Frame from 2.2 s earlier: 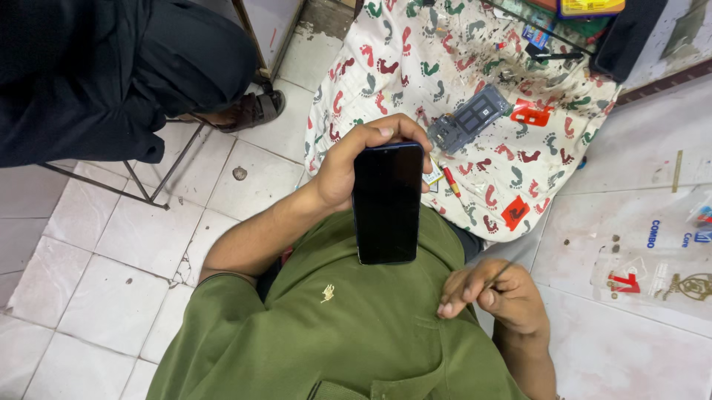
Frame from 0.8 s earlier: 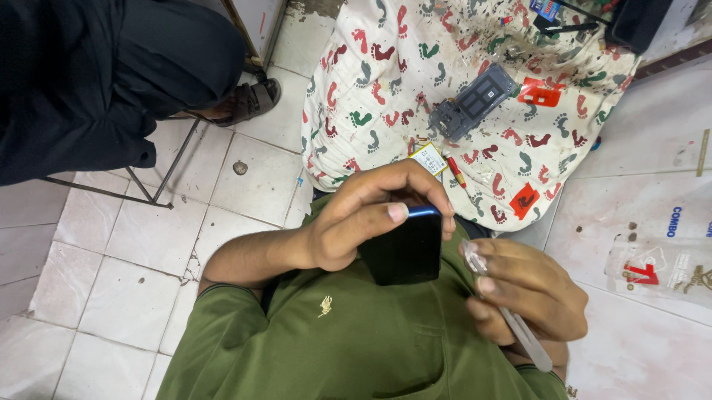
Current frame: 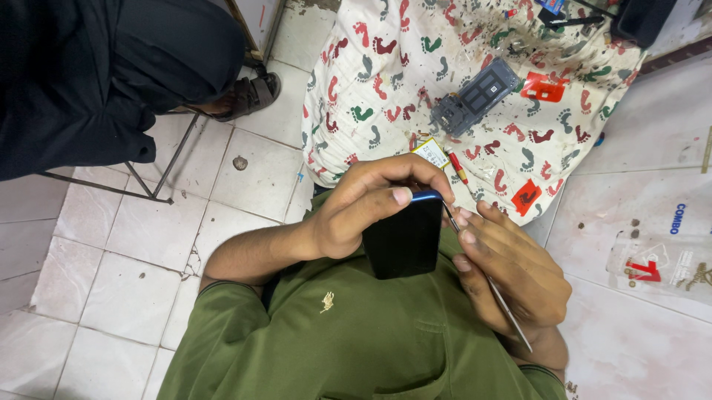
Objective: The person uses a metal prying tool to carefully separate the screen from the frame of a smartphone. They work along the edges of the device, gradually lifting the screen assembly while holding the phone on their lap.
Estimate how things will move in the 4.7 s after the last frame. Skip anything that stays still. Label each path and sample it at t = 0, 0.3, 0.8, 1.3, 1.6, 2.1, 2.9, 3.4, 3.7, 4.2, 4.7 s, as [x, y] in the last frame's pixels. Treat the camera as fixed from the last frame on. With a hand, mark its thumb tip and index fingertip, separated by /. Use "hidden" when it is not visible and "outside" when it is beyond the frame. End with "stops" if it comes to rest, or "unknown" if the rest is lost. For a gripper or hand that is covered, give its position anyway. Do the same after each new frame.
blue smartphone with black screen: [403, 238] [407, 243] [414, 242] [408, 228] [406, 225] [405, 227] [407, 216] [411, 221] [414, 219] [415, 221] [427, 225]
thin metal prying tool: [489, 282] [480, 285] [485, 277] [466, 284] [472, 288] [484, 282] [458, 234] [469, 240] [464, 251] [485, 243] [489, 261]
left hand: [401, 196]/[438, 200] [420, 208]/[446, 202] [423, 217]/[446, 206] [420, 227]/[443, 215] [421, 223]/[436, 215] [421, 224]/[440, 215] [402, 178]/[426, 172] [406, 186]/[430, 179] [411, 191]/[434, 181] [412, 189]/[436, 188] [421, 202]/[441, 193]
right hand: [458, 248]/[466, 234] [453, 249]/[460, 240] [461, 250]/[469, 244] [447, 261]/[452, 259] [445, 255]/[451, 254] [449, 262]/[462, 259] [437, 215]/[447, 211] [448, 226]/[456, 219] [438, 227]/[446, 225] [456, 228]/[465, 222] [453, 236]/[459, 235]

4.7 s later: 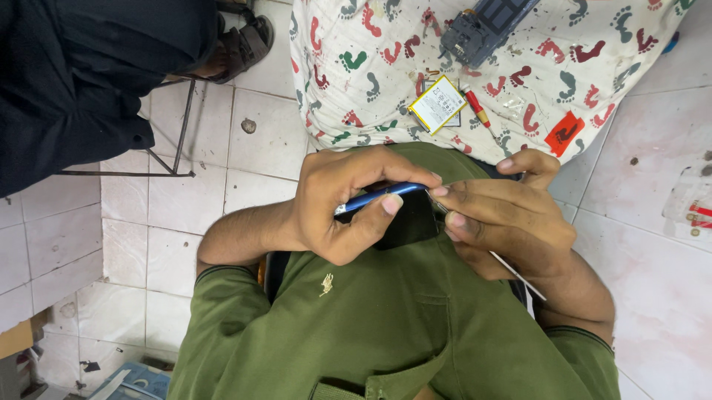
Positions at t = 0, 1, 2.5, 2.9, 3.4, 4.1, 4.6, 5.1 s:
blue smartphone with black screen: [405, 219] [389, 205] [375, 191] [373, 193] [364, 186] stops
thin metal prying tool: [489, 251] [459, 224] [448, 218] [450, 221] [447, 215] [449, 218] [447, 222] [443, 232]
left hand: [394, 193]/[422, 175] [375, 165]/[407, 146] [342, 146]/[380, 128] [339, 151]/[377, 137] [318, 144]/[357, 124] [312, 145]/[351, 127] stops
right hand: [448, 218]/[450, 223] [428, 198]/[439, 198] [418, 190]/[423, 184] [419, 197]/[425, 192] [411, 191]/[412, 182] [411, 195]/[413, 187] [414, 198]/[416, 190] [411, 202]/[420, 201]

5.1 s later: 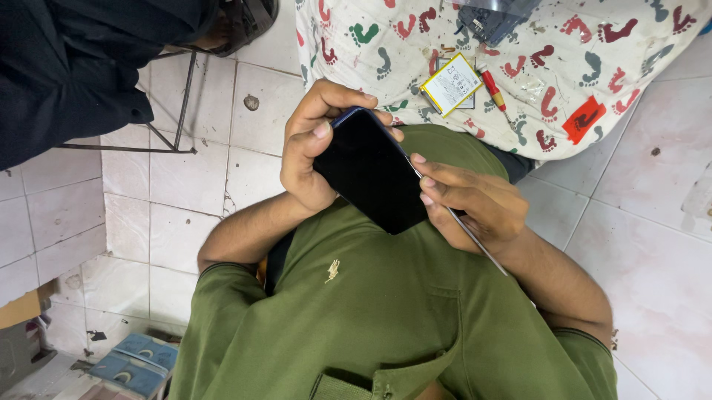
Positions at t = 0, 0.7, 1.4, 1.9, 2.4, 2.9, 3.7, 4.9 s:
blue smartphone with black screen: [373, 171] [372, 175] [380, 180] [384, 183] [387, 187] [392, 177] [395, 178] [409, 167]
thin metal prying tool: [459, 221] [475, 213] [480, 220] [476, 230] [485, 233] [493, 210] [495, 210] [498, 201]
left hand: [323, 128]/[366, 106] [318, 134]/[364, 118] [330, 139]/[381, 125] [326, 150]/[375, 138] [324, 154]/[376, 146] [338, 137]/[380, 122] [341, 143]/[388, 128] [372, 129]/[402, 97]
right hand: [426, 188]/[436, 188] [438, 195]/[441, 189] [447, 195]/[456, 197] [445, 204]/[449, 199] [450, 213]/[458, 205] [457, 192]/[460, 186] [459, 194]/[460, 187] [453, 177]/[465, 164]

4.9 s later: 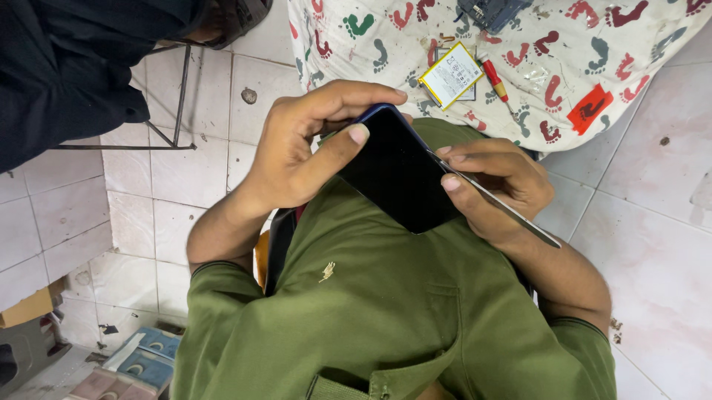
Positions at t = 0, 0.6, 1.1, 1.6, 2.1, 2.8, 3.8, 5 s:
blue smartphone with black screen: [398, 169] [405, 175] [412, 181] [404, 171] [411, 176] [425, 179] [420, 173] [427, 177]
thin metal prying tool: [495, 200] [494, 194] [496, 188] [480, 198] [480, 198] hidden hidden [487, 180]
left hand: [358, 130]/[390, 95] [419, 144]/[393, 106] [430, 149]/[404, 110] [414, 182]/[406, 134] [414, 193]/[413, 147] [418, 197]/[423, 152] [423, 192]/[425, 139] [432, 196]/[437, 134]
right hand: [448, 175]/[461, 162] [467, 226]/[473, 170] [488, 201]/[485, 147] [441, 179]/[440, 163] [446, 180]/[447, 170] [449, 177]/[452, 166] [444, 174]/[454, 166] [442, 168]/[454, 159]

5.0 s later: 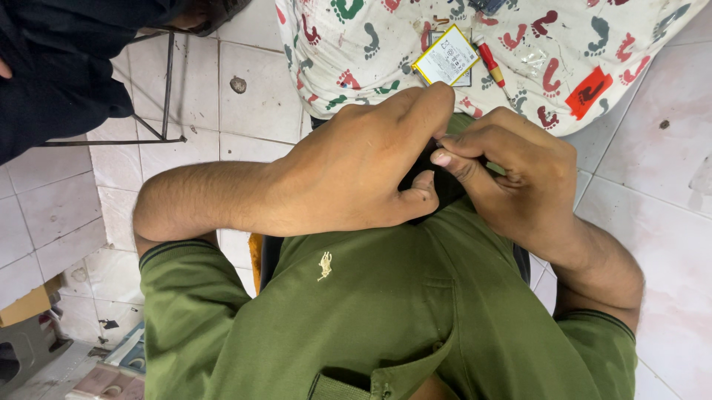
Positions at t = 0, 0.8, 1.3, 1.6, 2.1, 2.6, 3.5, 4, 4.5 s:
blue smartphone with black screen: [423, 166] [396, 168] [403, 177] [405, 182] [407, 187] [420, 195] [417, 194] [427, 178] [432, 179]
thin metal prying tool: [487, 167] [476, 197] hidden hidden hidden hidden [516, 205] [529, 199] [516, 201]
left hand: [428, 186]/[433, 118] [407, 184]/[406, 145] [408, 190]/[406, 158] [410, 193]/[404, 166] [414, 196]/[407, 174] [422, 200]/[416, 185] [416, 210]/[410, 182] [412, 193]/[425, 177] [417, 200]/[430, 175]
right hand: [440, 155]/[452, 145] [455, 189]/[449, 165] [448, 194]/[449, 177] [445, 194]/[446, 178] [443, 198]/[448, 180] [453, 216]/[454, 190] [455, 204]/[455, 189] [457, 196]/[460, 182] [460, 195]/[461, 179]

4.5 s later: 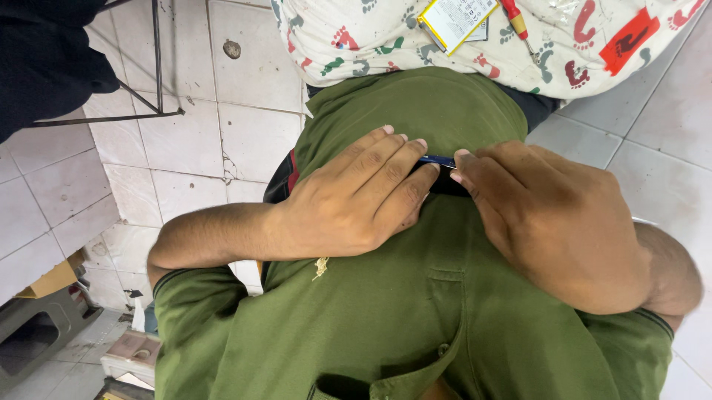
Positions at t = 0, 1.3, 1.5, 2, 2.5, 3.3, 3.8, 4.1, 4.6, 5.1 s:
blue smartphone with black screen: [432, 162] [421, 191] [419, 193] [374, 191] [373, 176] [381, 187] [381, 191] [384, 205] [383, 213] [386, 219]
thin metal prying tool: [534, 189] [542, 206] [540, 208] [452, 228] [439, 216] [443, 200] [439, 201] [441, 215] [468, 201] [469, 201]
left hand: [416, 187]/[428, 159] [414, 201]/[430, 181] [417, 206]/[430, 186] [369, 211]/[381, 160] [392, 205]/[387, 186] [413, 199]/[415, 180] [413, 202]/[404, 190] [407, 220]/[399, 207] [408, 216]/[404, 214] [417, 215]/[419, 205]
right hand: [466, 182]/[466, 163] [485, 217]/[465, 192] [484, 215]/[469, 198] [472, 244]/[464, 216] [465, 221]/[456, 198] [479, 217]/[460, 186] [469, 197]/[462, 184] [471, 214]/[460, 201] [484, 226]/[469, 210] [481, 213]/[463, 205]

